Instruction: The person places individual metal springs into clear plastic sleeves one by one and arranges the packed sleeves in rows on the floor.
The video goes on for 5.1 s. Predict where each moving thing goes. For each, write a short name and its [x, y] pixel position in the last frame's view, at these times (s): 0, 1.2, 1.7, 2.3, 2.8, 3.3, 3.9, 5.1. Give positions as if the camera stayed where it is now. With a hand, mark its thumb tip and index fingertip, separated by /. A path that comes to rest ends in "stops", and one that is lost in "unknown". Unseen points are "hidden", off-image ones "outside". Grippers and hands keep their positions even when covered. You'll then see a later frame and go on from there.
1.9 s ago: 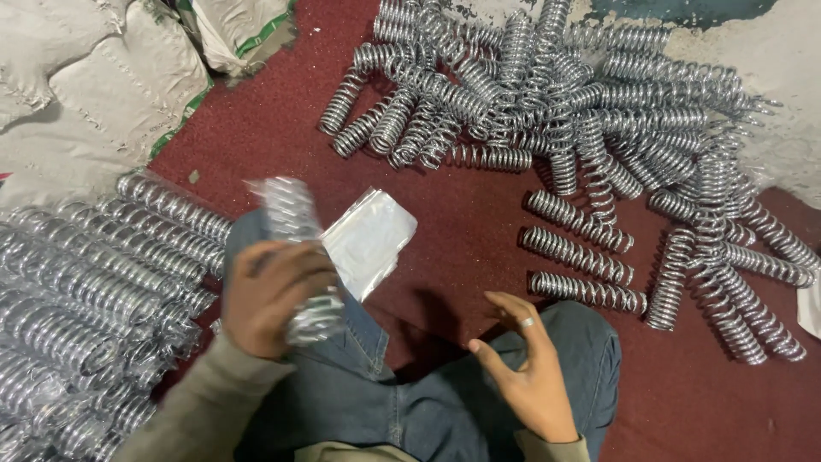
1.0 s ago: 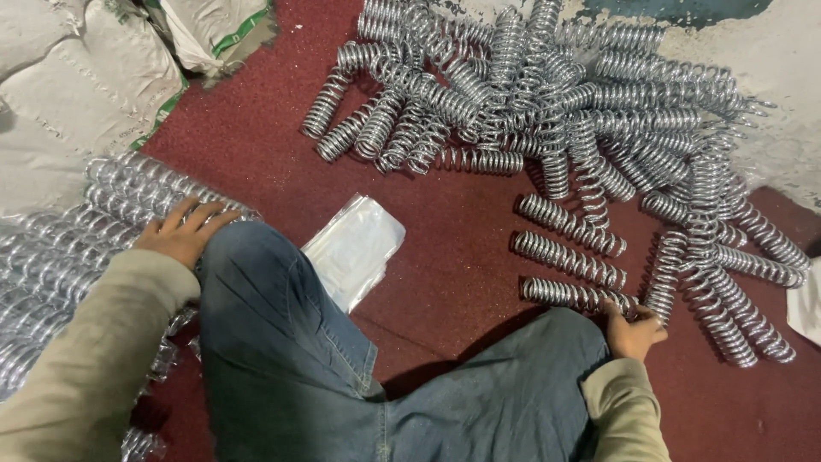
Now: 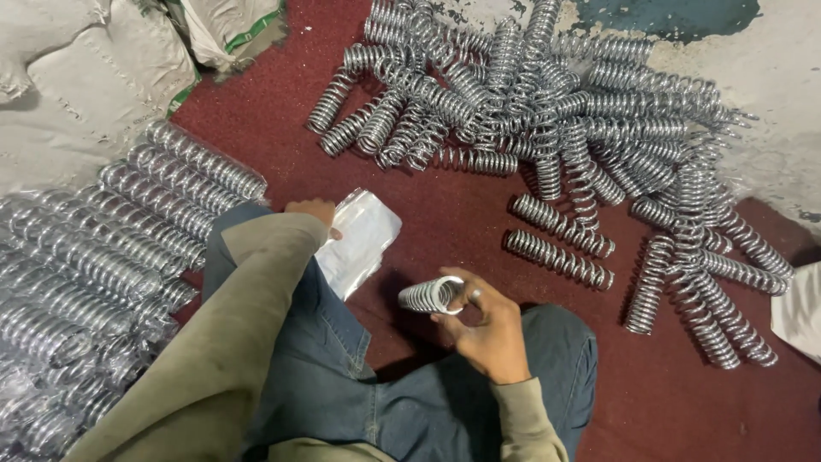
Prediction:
chrome coil spring: [431, 296] [438, 282] [438, 282] [438, 282] [438, 282] [438, 282] [438, 282] [421, 318]
clear plastic sleeve: [357, 241] [404, 390] [399, 397] [449, 330] [465, 360] [441, 380] [436, 347] [421, 318]
left hand: [338, 232]/[327, 216] [425, 367]/[421, 335] [397, 308]/[400, 341] [424, 262]/[425, 273] [440, 295]/[442, 317] [417, 282]/[420, 304] [406, 269]/[407, 283] [425, 374]/[407, 301]
right hand: [427, 314]/[451, 312] [441, 347]/[448, 342] [436, 352]/[432, 345] [470, 281]/[459, 292] [485, 295]/[482, 302] [455, 308]/[451, 319] [441, 285]/[439, 285] [436, 333]/[424, 318]

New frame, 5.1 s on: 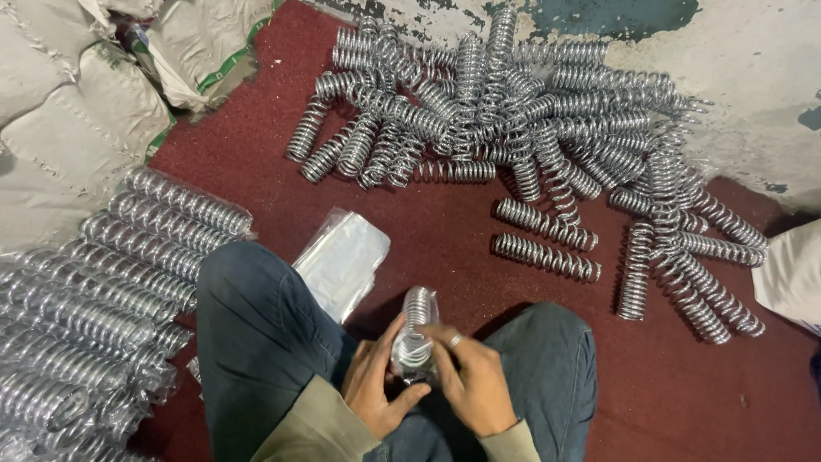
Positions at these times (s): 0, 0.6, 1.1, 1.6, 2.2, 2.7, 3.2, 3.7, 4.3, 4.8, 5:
chrome coil spring: [414, 334] [422, 329] [415, 329] [263, 228] [116, 247] [123, 255] stops
chrome coil spring: [546, 257] [546, 257] [546, 257] [546, 257] [546, 257] [544, 257] [503, 250] [401, 305] [413, 306] stops
clear plastic sleeve: [414, 334] [421, 329] [413, 328] [263, 227] [116, 247] [123, 255] stops
clear plastic sleeve: hidden hidden hidden hidden hidden hidden [346, 262] [343, 260] [417, 334] [426, 391] [416, 390]
left hand: [426, 388]/[401, 317] [458, 331]/[458, 340] [452, 359]/[468, 352] [300, 255]/[297, 234] [201, 283]/[194, 269] [193, 298]/[210, 258] [321, 253]/[310, 236] [308, 239]/[307, 235] [404, 359]/[389, 294] [424, 355]/[430, 347] [416, 359]/[423, 361]
right hand: [432, 346]/[419, 332] [438, 351]/[449, 348] [456, 353]/[452, 322] [478, 334]/[485, 318] [512, 299]/[513, 294] [566, 263]/[611, 284] [519, 266]/[541, 267] [399, 321]/[418, 319] [447, 315]/[443, 316] [440, 355]/[444, 355] [457, 354]/[454, 358]

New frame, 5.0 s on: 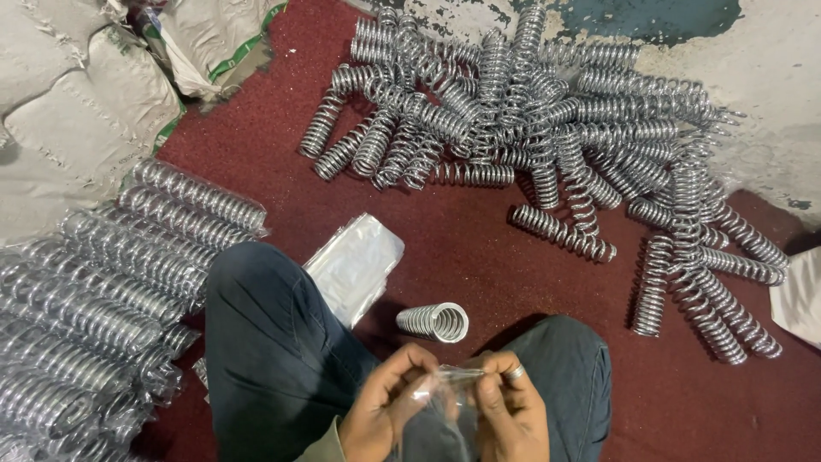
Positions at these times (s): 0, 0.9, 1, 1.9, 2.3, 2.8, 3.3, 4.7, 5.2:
chrome coil spring: [432, 322] [432, 322] [432, 322] [438, 323] [434, 303] [411, 373] [402, 361] [93, 265] [97, 269]
clear plastic sleeve: [436, 413] [438, 387] [445, 378] [432, 318] [435, 299] [411, 372] [402, 361] [94, 265] [97, 269]
left hand: [442, 386]/[447, 386] [435, 309]/[432, 317] [434, 298]/[427, 308] [397, 314]/[402, 299] [427, 341]/[418, 302] [424, 384]/[415, 332] [421, 381]/[438, 380] [180, 291]/[171, 265] [315, 249]/[303, 252]
right hand: [483, 380]/[479, 383] [470, 313]/[467, 324] [469, 311]/[461, 318] [432, 325]/[443, 310] [429, 350]/[424, 327] [418, 361]/[408, 354] [436, 382]/[437, 355] [588, 253]/[602, 257] [562, 250]/[585, 268]

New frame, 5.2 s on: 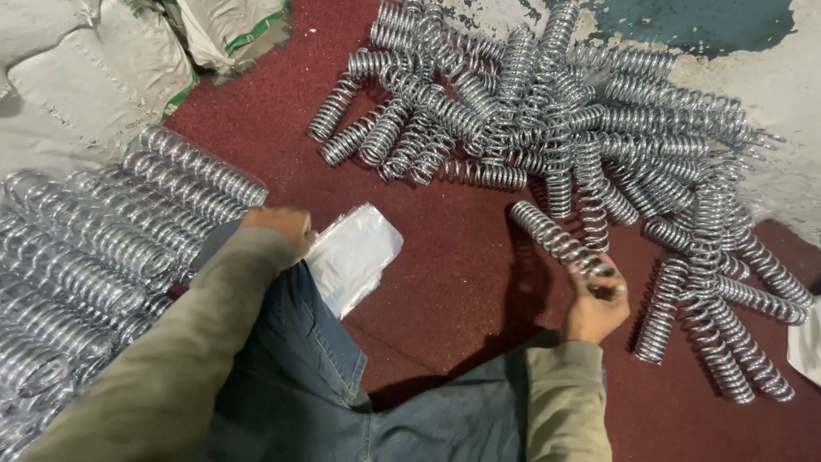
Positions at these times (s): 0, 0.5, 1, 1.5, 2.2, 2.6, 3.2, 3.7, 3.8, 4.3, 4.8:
chrome coil spring: [562, 244] [419, 318] [429, 316] stops
clear plastic sleeve: [351, 257] [353, 251] [412, 328] [407, 423] [407, 399] [397, 421] [417, 369] [425, 367] [421, 366] [431, 332] [433, 306]
left hand: [315, 234]/[303, 235] [310, 226]/[315, 219] [387, 295]/[396, 282] [456, 400]/[457, 363] [402, 326]/[401, 342] [370, 323]/[385, 370] [421, 298]/[416, 309] [417, 310]/[414, 328] [419, 300]/[415, 313] [400, 284]/[401, 293] [386, 308]/[392, 281]
right hand: [569, 261]/[591, 282] [414, 328]/[439, 335] [424, 344]/[487, 291] [457, 383]/[459, 378] [468, 354]/[465, 364] [432, 366]/[431, 374] [462, 300]/[454, 310] [464, 303]/[455, 315] [461, 297]/[452, 310] [427, 303]/[427, 312] [431, 319]/[448, 299]

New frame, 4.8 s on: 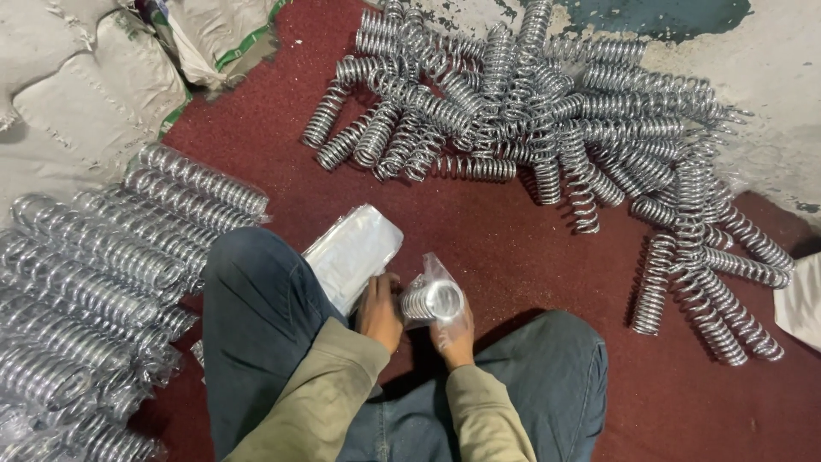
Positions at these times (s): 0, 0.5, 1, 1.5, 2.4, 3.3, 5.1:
chrome coil spring: [431, 302] [428, 264] [404, 375] [310, 268] [219, 166] [163, 214] [163, 214]
chrome coil spring: [425, 151] [425, 151] [425, 151] [425, 151] [425, 151] [420, 154] [438, 322]
clear plastic sleeve: [436, 298] [432, 257] [404, 364] [330, 284] [221, 165] [163, 214] [163, 214]
left hand: [391, 304]/[394, 278] [420, 324]/[407, 290] [425, 355]/[437, 327] [443, 380]/[452, 389] [238, 198]/[267, 176] [279, 230]/[272, 239] unknown
right hand: [435, 311]/[450, 291] [399, 349]/[421, 303] [414, 356]/[407, 353] [452, 386]/[441, 347] [439, 380]/[448, 355] [398, 173]/[425, 153] unknown

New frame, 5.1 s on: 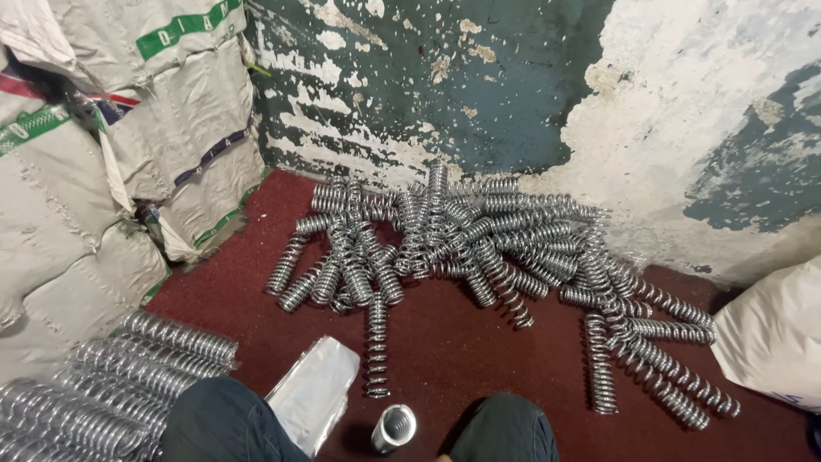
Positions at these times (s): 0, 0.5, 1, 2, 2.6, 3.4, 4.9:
chrome coil spring: [394, 429] [394, 429] [394, 429] [402, 428] [406, 418] outside [135, 365]
chrome coil spring: [377, 346] [377, 346] [377, 346] [377, 346] [377, 346] [377, 346] [379, 402]
clear plastic sleeve: hidden hidden [386, 457] [399, 424] [406, 419] outside [135, 365]

